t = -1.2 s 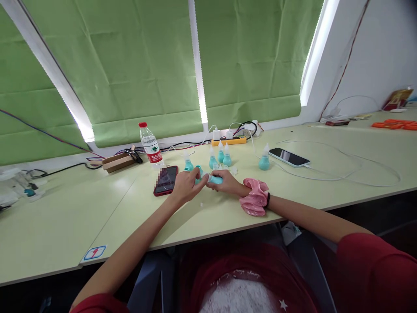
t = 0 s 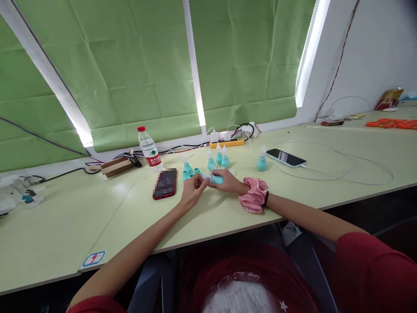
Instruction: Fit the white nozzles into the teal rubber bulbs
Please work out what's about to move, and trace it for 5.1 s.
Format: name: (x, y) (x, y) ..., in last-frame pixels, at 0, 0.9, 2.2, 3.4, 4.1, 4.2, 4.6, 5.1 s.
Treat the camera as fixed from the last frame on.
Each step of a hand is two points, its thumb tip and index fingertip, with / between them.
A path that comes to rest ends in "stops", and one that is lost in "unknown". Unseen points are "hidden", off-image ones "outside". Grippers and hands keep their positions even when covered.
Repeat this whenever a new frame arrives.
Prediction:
teal rubber bulb: (217, 180) (210, 189) (206, 179) stops
teal rubber bulb: (261, 164) (261, 164) (261, 164) (228, 174) (223, 182) (223, 184) (226, 177) (229, 173)
white nozzle: (263, 151) (263, 151) (263, 151) (220, 172) (215, 179) (215, 181) (219, 175) (223, 171)
left hand: (208, 180)/(205, 187) (207, 177)/(198, 189) (205, 170)/(204, 163) (213, 182)/(208, 183) (214, 183)/(212, 184) (212, 181)/(210, 182) (216, 182)/(215, 175) (214, 184)/(215, 181)
right hand: (209, 184)/(212, 182) (203, 195)/(207, 198) (212, 176)/(209, 165) (225, 178)/(220, 171) (215, 186)/(211, 174) (215, 186)/(211, 174) (220, 178)/(218, 171) (225, 178)/(223, 168)

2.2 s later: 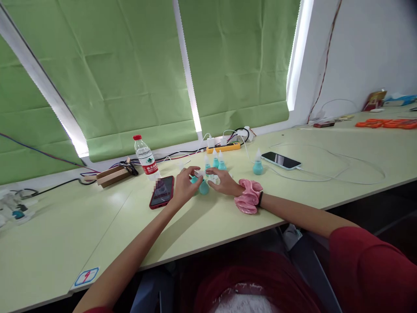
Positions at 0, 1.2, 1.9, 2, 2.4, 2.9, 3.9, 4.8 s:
teal rubber bulb: (258, 168) (225, 180) (220, 188) (221, 190) (223, 183) (226, 178) (223, 194) (223, 195)
white nozzle: (259, 155) (217, 178) (212, 185) (213, 187) (216, 181) (220, 177) (213, 186) (213, 187)
left hand: (202, 177)/(201, 170) (210, 188)/(206, 190) (211, 189)/(209, 191) (209, 187)/(207, 188) (213, 189)/(213, 181) (211, 190)/(212, 187) (210, 188)/(212, 193) (211, 190)/(211, 192)
right hand: (209, 182)/(206, 171) (222, 183)/(218, 177) (213, 193)/(208, 180) (213, 193)/(208, 180) (217, 184)/(215, 177) (222, 183)/(220, 174) (218, 188)/(213, 188) (215, 186)/(215, 190)

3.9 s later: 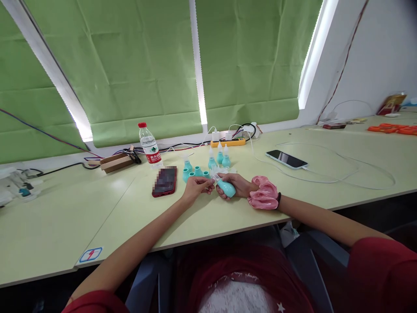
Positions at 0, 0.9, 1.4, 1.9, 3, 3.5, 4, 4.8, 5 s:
teal rubber bulb: (227, 188) (227, 188) (237, 173) (235, 176) (238, 165) (235, 168) (226, 185) (235, 168) (231, 170)
white nozzle: (217, 179) (217, 179) (229, 163) (227, 168) (232, 162) (229, 164) hidden hidden hidden
left hand: (214, 181)/(215, 186) (214, 183)/(214, 185) (211, 167)/(212, 168) (214, 167)/(218, 170) (225, 180)/(229, 177) (223, 187)/(227, 186) (224, 176)/(216, 187) (223, 177)/(224, 171) (220, 178)/(221, 172)
right hand: (222, 181)/(217, 181) (219, 179)/(218, 183) (225, 166)/(218, 166) (223, 170)/(224, 176) (229, 166)/(234, 169) (226, 169)/(231, 172) (221, 190)/(220, 190) (230, 170)/(231, 169) (229, 169)/(228, 166)

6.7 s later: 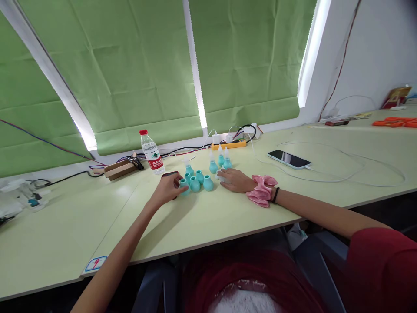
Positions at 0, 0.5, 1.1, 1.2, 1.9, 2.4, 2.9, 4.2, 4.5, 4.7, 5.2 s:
teal rubber bulb: (189, 170) (199, 161) (199, 166) stops
teal rubber bulb: hidden hidden hidden hidden (231, 170) (234, 172) (230, 182) (231, 184) (230, 183) stops
left hand: (187, 186)/(183, 181) (200, 161)/(198, 157) (195, 156)/(192, 152) (192, 159)/(191, 157) (224, 163)/(223, 160) (221, 169)/(222, 164) (221, 172)/(221, 168) (217, 177)/(218, 179) (219, 176)/(218, 179) (218, 174)/(217, 175) (221, 174)/(219, 174)
right hand: (222, 183)/(217, 176) (221, 183)/(217, 177) (215, 178)/(215, 171) (217, 177)/(217, 172) (225, 171)/(224, 171) (229, 164)/(228, 171) (222, 171)/(219, 178) (221, 173)/(218, 168) (222, 173)/(219, 169) (223, 172)/(220, 170) (223, 170)/(220, 168)

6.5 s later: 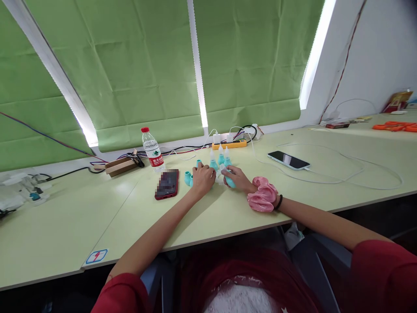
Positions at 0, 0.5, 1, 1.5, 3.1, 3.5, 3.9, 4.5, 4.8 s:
teal rubber bulb: (229, 181) (226, 183) (233, 175) (231, 169) (190, 173) (192, 172) hidden hidden hidden
teal rubber bulb: (227, 162) (227, 162) (227, 162) hidden hidden (228, 162) (222, 171) (235, 158) (229, 169)
white nozzle: (223, 170) (219, 177) (210, 163) hidden hidden hidden hidden hidden hidden
white nozzle: (227, 151) (227, 151) (227, 151) hidden hidden (228, 150) (215, 168) (219, 162) (222, 160)
left hand: (214, 172)/(214, 173) (223, 174)/(213, 184) (211, 159)/(208, 171) (217, 175)/(216, 174) (190, 173)/(191, 171) (197, 170)/(198, 168) (210, 172)/(208, 160) (215, 168)/(216, 162) (213, 162)/(216, 158)
right hand: (221, 171)/(221, 173) (219, 187)/(220, 186) (224, 176)/(228, 176) (228, 165)/(228, 166) (209, 144)/(210, 142) (228, 154)/(231, 159) (214, 173)/(215, 168) (229, 156)/(230, 157) (222, 159)/(224, 162)

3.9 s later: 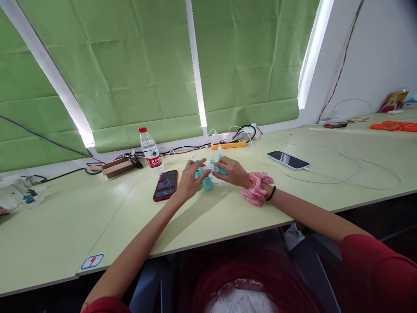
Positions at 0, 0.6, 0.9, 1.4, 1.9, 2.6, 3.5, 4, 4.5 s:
teal rubber bulb: (222, 171) (235, 158) (229, 170) (223, 178) (223, 176) (222, 179) (230, 175) (222, 179) (220, 177)
white nozzle: (214, 169) (219, 163) (222, 160) (216, 169) (216, 165) (216, 169) (222, 167) (213, 167) (205, 166)
left hand: (210, 172)/(208, 160) (214, 168)/(215, 162) (213, 162)/(216, 158) (215, 169)/(214, 168) (215, 169)/(214, 165) (214, 171)/(215, 171) (209, 167)/(209, 169) (219, 166)/(213, 178) (212, 156)/(204, 170)
right hand: (214, 173)/(214, 169) (229, 156)/(230, 157) (222, 159)/(224, 162) (219, 165)/(217, 171) (221, 163)/(218, 168) (219, 165)/(219, 172) (221, 166)/(222, 169) (213, 184)/(215, 181) (213, 180)/(218, 184)

